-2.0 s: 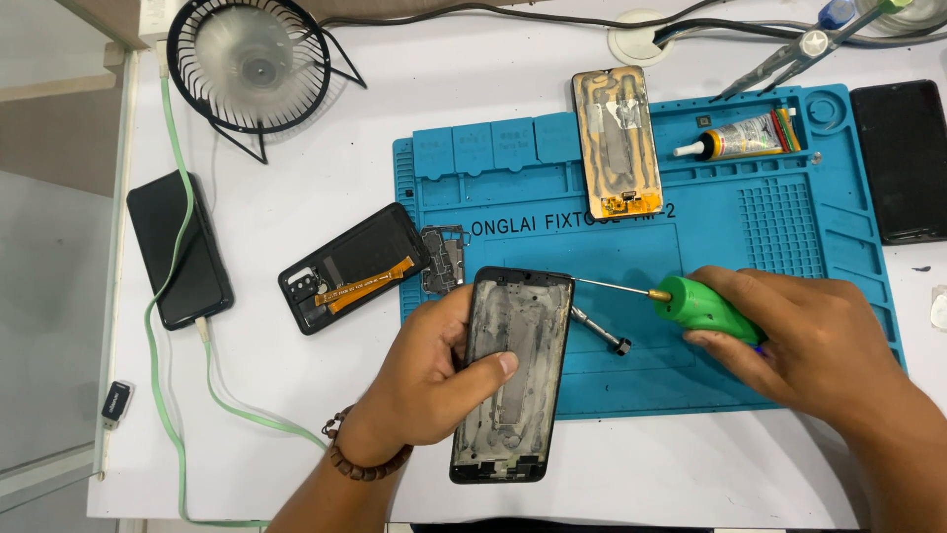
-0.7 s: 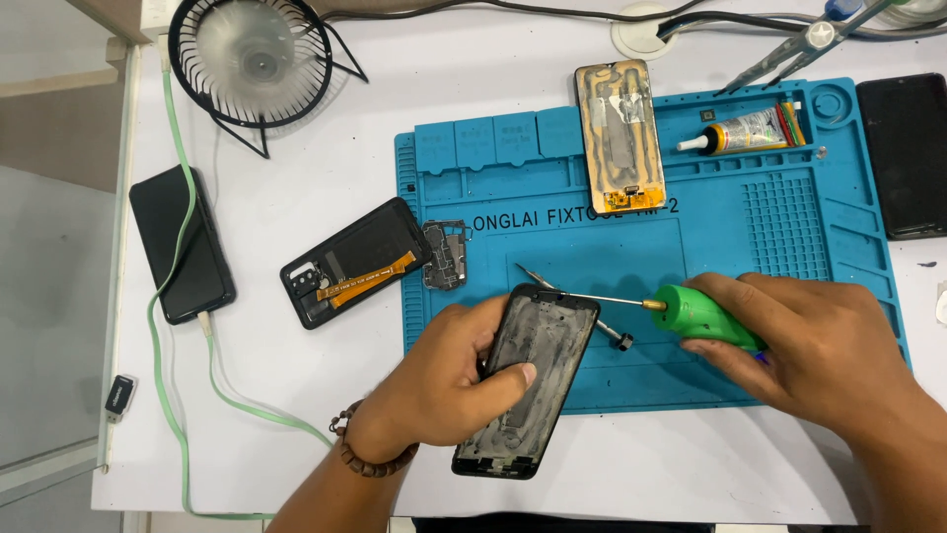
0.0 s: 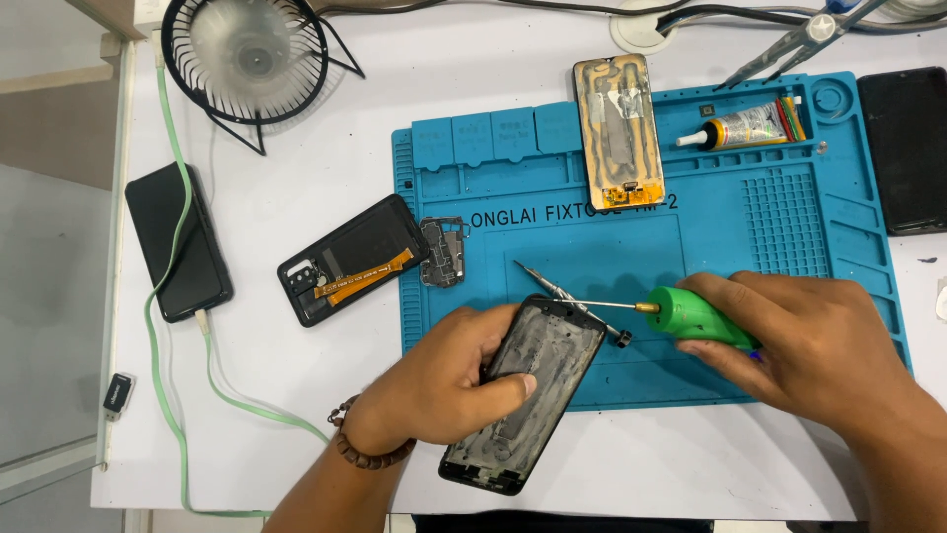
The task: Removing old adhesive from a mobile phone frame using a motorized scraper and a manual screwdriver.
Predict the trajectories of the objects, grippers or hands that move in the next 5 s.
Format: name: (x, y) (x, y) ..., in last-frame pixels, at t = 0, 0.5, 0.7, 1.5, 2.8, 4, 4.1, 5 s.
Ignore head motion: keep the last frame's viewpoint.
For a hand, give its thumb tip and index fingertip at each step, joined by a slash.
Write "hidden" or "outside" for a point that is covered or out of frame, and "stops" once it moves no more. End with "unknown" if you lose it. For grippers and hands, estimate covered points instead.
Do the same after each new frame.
black phone frame with grey adhesive residue: (522, 394) (535, 411) (550, 425) (569, 291) (433, 268) (450, 274) (452, 275) (485, 287)
green motorized scraper: (700, 318) (709, 299) (650, 314) (723, 273) (682, 303) (691, 300) (691, 301) (680, 303)
left hand: (531, 378)/(512, 375) (550, 399)/(528, 395) (569, 409)/(545, 403) (385, 275)/(523, 232) (452, 276)/(430, 240) (471, 282)/(462, 262) (473, 283)/(466, 263) (507, 300)/(502, 276)
right hand: (683, 351)/(687, 289) (698, 335)/(685, 276) (634, 367)/(618, 296) (678, 280)/(678, 237) (671, 333)/(669, 279) (680, 328)/(678, 271) (679, 330)/(676, 272) (669, 333)/(671, 273)

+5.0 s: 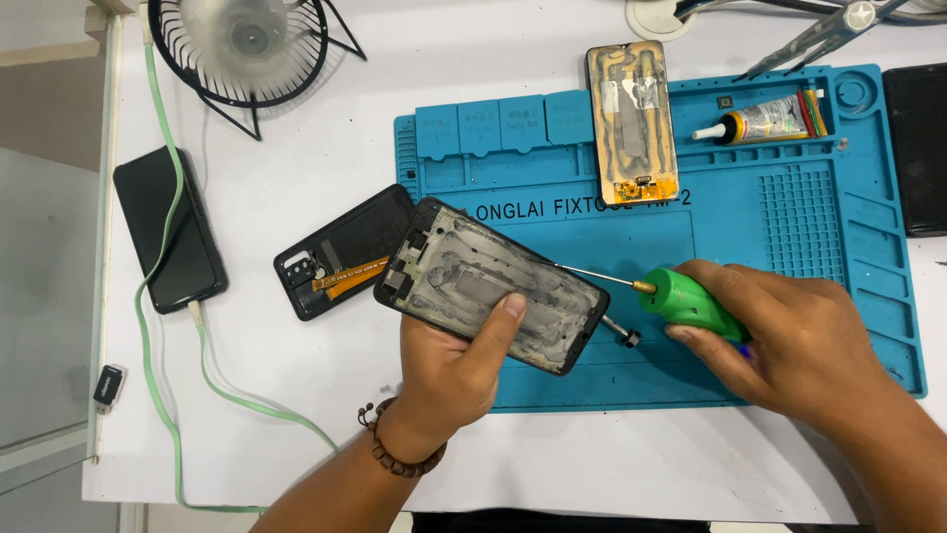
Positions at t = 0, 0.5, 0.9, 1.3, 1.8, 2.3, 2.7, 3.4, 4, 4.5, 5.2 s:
black phone frame with grey adhesive residue: (491, 286) (500, 291) (512, 296) (521, 299) (535, 306) (544, 314) (550, 319) (518, 318) (520, 315) (528, 317) (532, 317)
green motorized scraper: (691, 303) (685, 302) (681, 302) (680, 300) (679, 299) (678, 298) (679, 294) (683, 305) (671, 314) (671, 307) (665, 304)
left hand: (514, 300)/(509, 274) (524, 304)/(521, 280) (536, 309)/(526, 275) (543, 313)/(539, 289) (555, 319)/(551, 339) (564, 325)/(536, 367) (570, 332)/(555, 360) (541, 329)/(542, 336) (544, 328)/(523, 368) (549, 330)/(522, 371) (555, 329)/(529, 371)
right hand: (678, 334)/(683, 273) (669, 334)/(676, 275) (666, 332)/(676, 274) (664, 331)/(675, 273) (663, 328)/(674, 271) (662, 325)/(676, 267) (662, 322)/(680, 262) (673, 340)/(672, 269) (655, 343)/(661, 291) (660, 335)/(669, 281) (651, 331)/(665, 275)

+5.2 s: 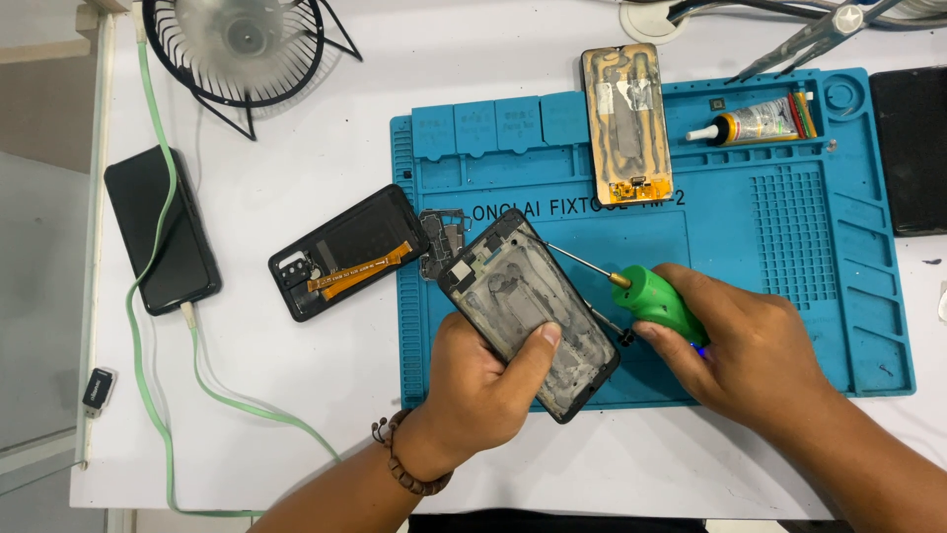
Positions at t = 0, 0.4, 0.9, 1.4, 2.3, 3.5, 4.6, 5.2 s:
black phone frame with grey adhesive residue: (528, 315) (522, 311) (526, 311) (529, 322) (555, 397) (533, 372) (543, 383) (551, 395)
green motorized scraper: (658, 303) (655, 310) (652, 306) (660, 300) (735, 269) (731, 300) (713, 304) (708, 291)
left hand: (551, 327)/(525, 369) (543, 323)/(530, 357) (546, 322)/(531, 357) (549, 332)/(509, 374) (548, 410)/(512, 416) (537, 389)/(502, 386) (548, 399)/(512, 392) (551, 407)/(520, 399)
right hand: (645, 330)/(658, 275) (642, 338)/(654, 282) (639, 331)/(651, 280) (647, 327)/(662, 273) (712, 302)/(727, 239) (710, 334)/(714, 265) (693, 339)/(702, 273) (692, 329)/(702, 258)

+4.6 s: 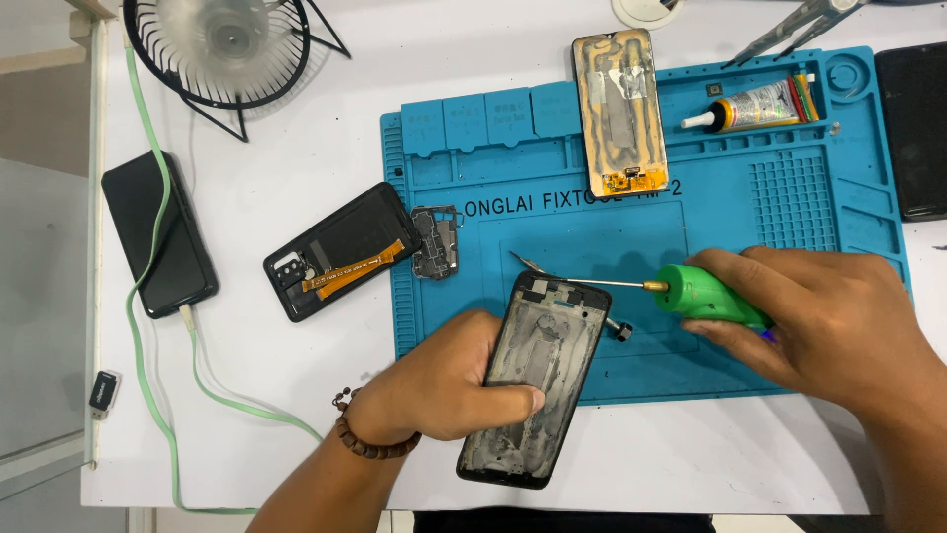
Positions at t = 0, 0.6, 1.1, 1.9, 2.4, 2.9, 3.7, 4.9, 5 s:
black phone frame with grey adhesive residue: (533, 381) (541, 392) (466, 260) (457, 265) (452, 264) (442, 261) (432, 260) (452, 264) (452, 264)
green motorized scraper: (710, 296) (705, 283) (662, 310) (657, 309) (653, 312) (647, 315) stops
left hand: (538, 397)/(501, 390) (542, 405)/(511, 397) (480, 276)/(486, 243) (474, 284)/(482, 258) (471, 284)/(480, 266) (463, 279)/(470, 267) (452, 276)/(455, 265) (473, 281)/(475, 266) (471, 281)/(470, 258)
right hand: (690, 332)/(698, 264) (689, 321)/(698, 248) (657, 341)/(642, 276) (649, 340)/(644, 282) (647, 341)/(639, 287) (641, 345)/(637, 290) (640, 344)/(637, 290) (633, 343)/(630, 291) (631, 344)/(631, 291)

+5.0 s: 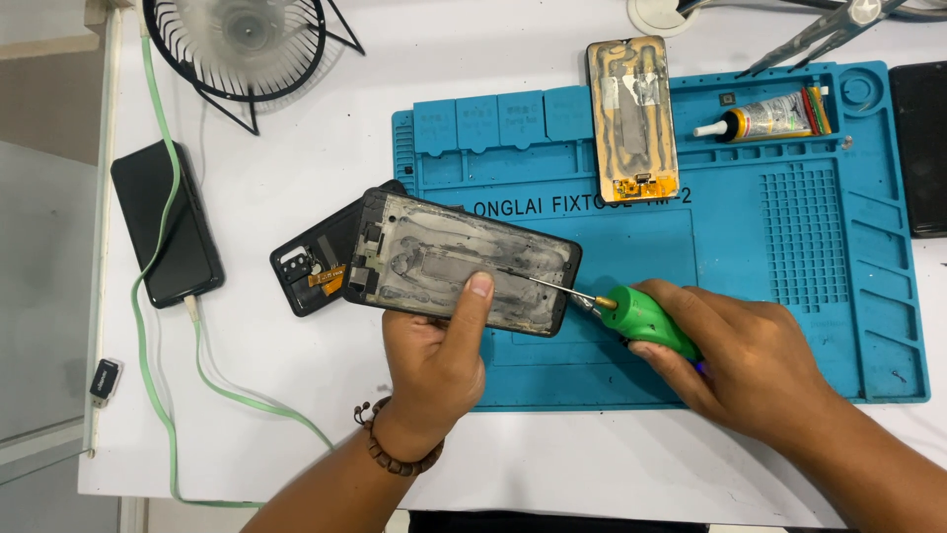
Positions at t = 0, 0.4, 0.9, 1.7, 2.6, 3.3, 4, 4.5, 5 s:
black phone frame with grey adhesive residue: (463, 262) (456, 259) (448, 256) (451, 259) (449, 261) (448, 263) (448, 264) (457, 267) (487, 280)
green motorized scraper: (648, 321) (650, 320) (649, 318) (652, 321) (653, 317) (659, 312) stops
left hand: (482, 280)/(481, 257) (474, 275)/(476, 255) (467, 273)/(466, 251) (469, 272)/(475, 260) (469, 276)/(470, 257) (468, 275)/(474, 267) (468, 277)/(471, 265) (480, 284)/(487, 287) (509, 297)/(511, 286)
right hand: (638, 349)/(640, 296) (641, 348)/(642, 294) (642, 347)/(643, 292) (644, 348)/(643, 293) (645, 347)/(643, 290) (650, 341)/(652, 280) stops

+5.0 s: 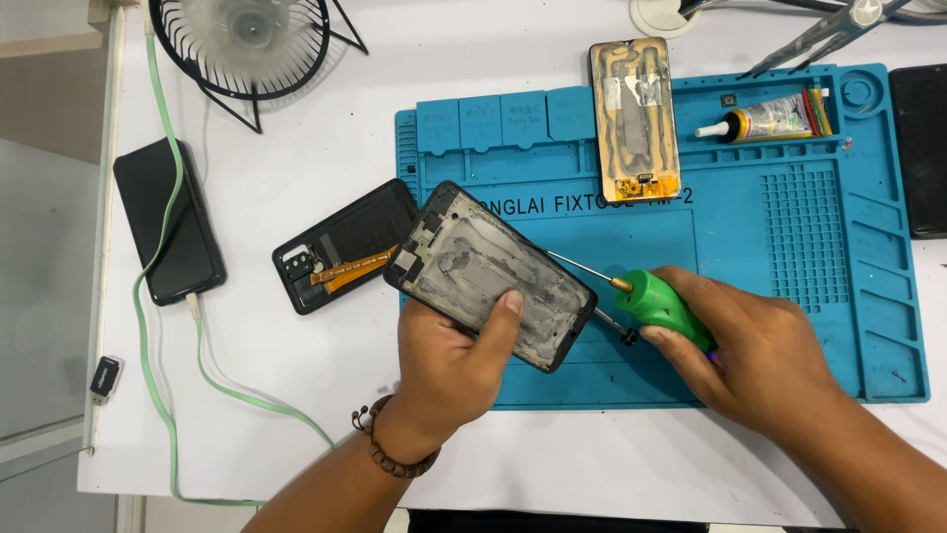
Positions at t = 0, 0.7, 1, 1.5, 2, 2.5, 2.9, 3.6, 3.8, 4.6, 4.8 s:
black phone frame with grey adhesive residue: (490, 277) (523, 295) (535, 308) (522, 317) (532, 273) (592, 312) (647, 381) (513, 293) (487, 271) (512, 285) (521, 290)
green motorized scraper: (663, 306) (663, 299) (669, 297) (682, 292) (721, 285) (758, 272) (806, 270) (710, 287) (665, 314) stops
left hand: (511, 294)/(514, 284) (545, 315)/(528, 349) (554, 328)/(505, 370) (535, 329)/(514, 339) (526, 296)/(538, 251) (583, 382)/(605, 317) (516, 334)/(556, 305) (517, 295)/(519, 246) (495, 277)/(489, 227) (517, 289)/(517, 278) (524, 296)/(524, 287)
right hand: (654, 335)/(658, 278) (654, 327)/(660, 271) (656, 324)/(667, 268) (674, 316)/(682, 255) (677, 313)/(678, 278) (689, 318)/(703, 264) (744, 361)/(741, 306) (681, 324)/(686, 267) (653, 345)/(650, 288) stops

